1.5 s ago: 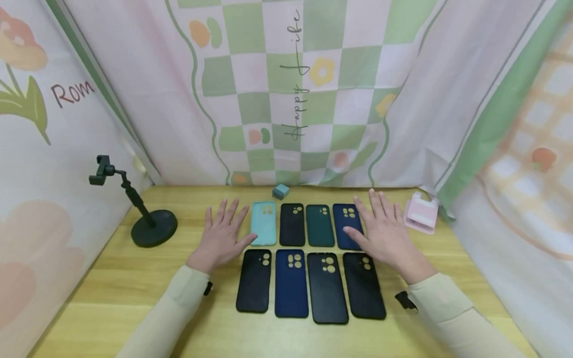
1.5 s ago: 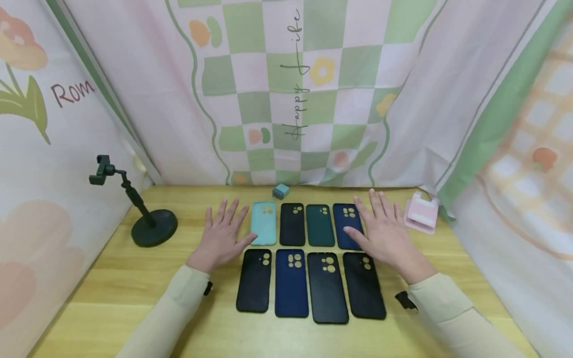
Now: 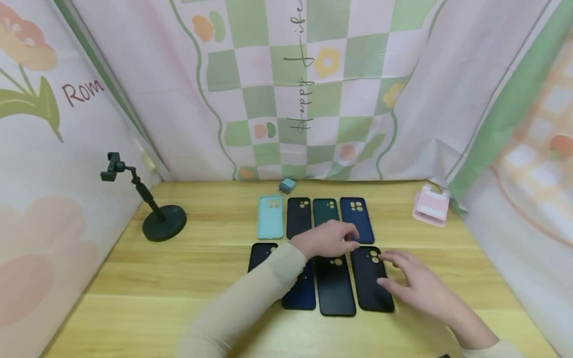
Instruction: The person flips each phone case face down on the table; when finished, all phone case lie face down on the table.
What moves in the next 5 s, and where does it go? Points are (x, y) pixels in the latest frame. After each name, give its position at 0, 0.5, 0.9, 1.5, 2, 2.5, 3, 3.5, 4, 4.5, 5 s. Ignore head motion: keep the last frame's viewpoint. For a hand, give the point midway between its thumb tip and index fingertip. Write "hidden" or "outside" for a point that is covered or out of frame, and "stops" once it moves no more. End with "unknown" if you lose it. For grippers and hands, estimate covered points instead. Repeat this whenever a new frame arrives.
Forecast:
black phone case: (372, 278) (371, 278) (372, 278) (375, 272) (373, 268) (374, 264) (382, 267) (389, 277) (381, 275) stops
left hand: (370, 242) (381, 253) (382, 257) (373, 247) (363, 239) (372, 237) (390, 235) (398, 246) (383, 245) (347, 245) (343, 248)
right hand: (389, 266) (384, 308) (387, 311) (395, 303) (401, 302) (399, 289) (406, 301) (409, 308) (400, 304) (354, 304) (346, 312)

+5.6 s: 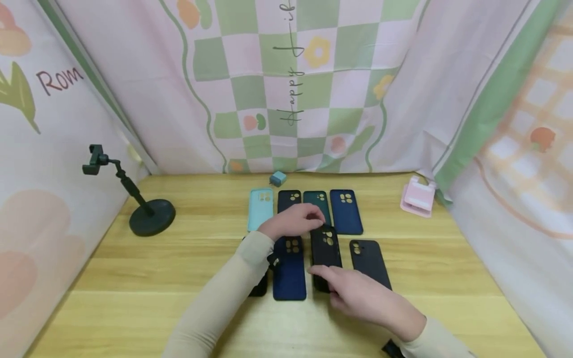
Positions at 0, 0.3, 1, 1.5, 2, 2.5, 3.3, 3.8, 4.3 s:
navy blue phone case: (289, 267) (289, 267) (289, 267) (289, 267) (289, 267) (289, 267) (278, 267) (281, 259) (285, 256)
left hand: (336, 223) (329, 217) (346, 227) (351, 238) (341, 233) (304, 230) (300, 238) (299, 222) (297, 223)
right hand: (332, 284) (334, 284) (350, 290) (354, 297) (343, 298) (311, 296) (301, 301) (291, 285) (292, 283)

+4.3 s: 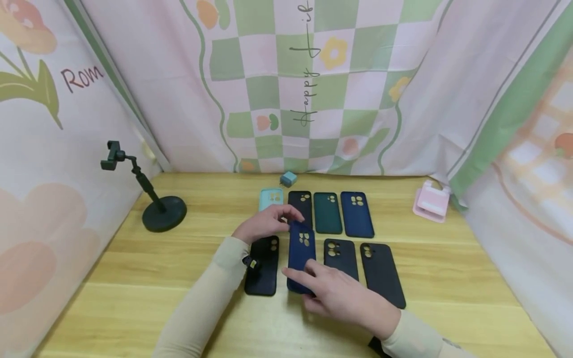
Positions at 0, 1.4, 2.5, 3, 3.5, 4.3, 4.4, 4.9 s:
left hand: (309, 224) (328, 239) (291, 228) (281, 237) (284, 229) (279, 226) (281, 226) (289, 233)
right hand: (303, 284) (322, 295) (288, 300) (271, 300) (260, 293) (265, 285) (268, 283) (282, 290)

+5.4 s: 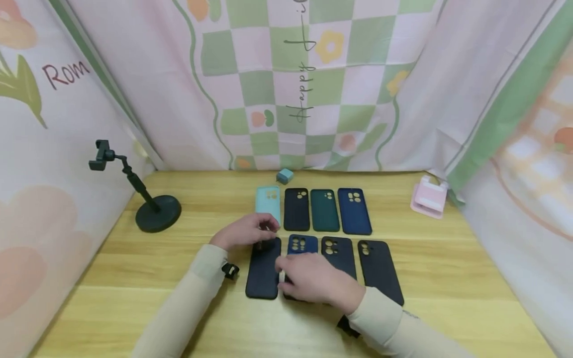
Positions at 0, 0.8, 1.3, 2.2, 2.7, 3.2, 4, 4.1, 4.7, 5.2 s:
navy blue phone case: (355, 211) (355, 211) (353, 208) (335, 222) (354, 213) (358, 206) (364, 205) (360, 203) stops
left hand: (290, 232) (337, 216) (336, 212) (332, 197) (347, 189) (356, 186) (360, 185) (356, 185) (332, 189) (331, 192)
right hand: (292, 279) (362, 232) (361, 233) (361, 257) (376, 234) (383, 232) (387, 229) (388, 229) (350, 226) (330, 229)

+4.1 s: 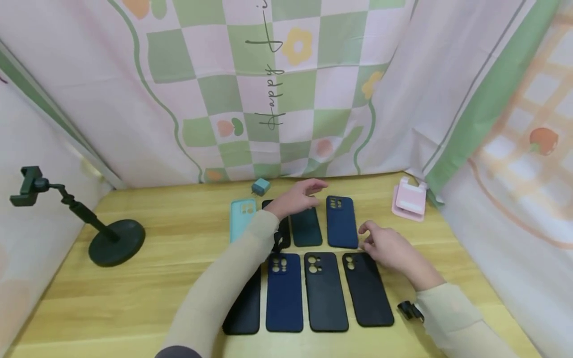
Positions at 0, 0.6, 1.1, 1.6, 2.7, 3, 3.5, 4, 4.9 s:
small black phone case: (281, 233) (281, 233) (281, 233) (281, 233) (281, 233) (281, 233) (281, 233) (281, 233) (262, 219)
left hand: (336, 193) (311, 198) (310, 201) (307, 197) (311, 190) (313, 192) (321, 199) (304, 194) (281, 202)
right hand: (371, 238) (332, 239) (311, 243) (316, 247) (320, 235) (322, 235) (324, 238) (324, 239) (283, 244)

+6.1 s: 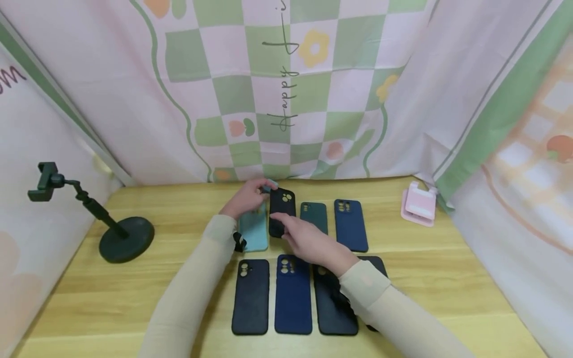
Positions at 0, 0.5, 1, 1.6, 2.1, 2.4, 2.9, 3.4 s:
small black phone case: (282, 211) (282, 212) (279, 219) stops
light turquoise phone case: (255, 232) (255, 232) (255, 232) (255, 232) (255, 232) (214, 238) (192, 235) (175, 244)
left hand: (284, 192) (286, 197) (293, 196) (298, 197) (265, 197) (261, 202) (259, 202) (249, 194)
right hand: (289, 226) (290, 228) (292, 239) (305, 238) (280, 242) (265, 246) (258, 248) (253, 233)

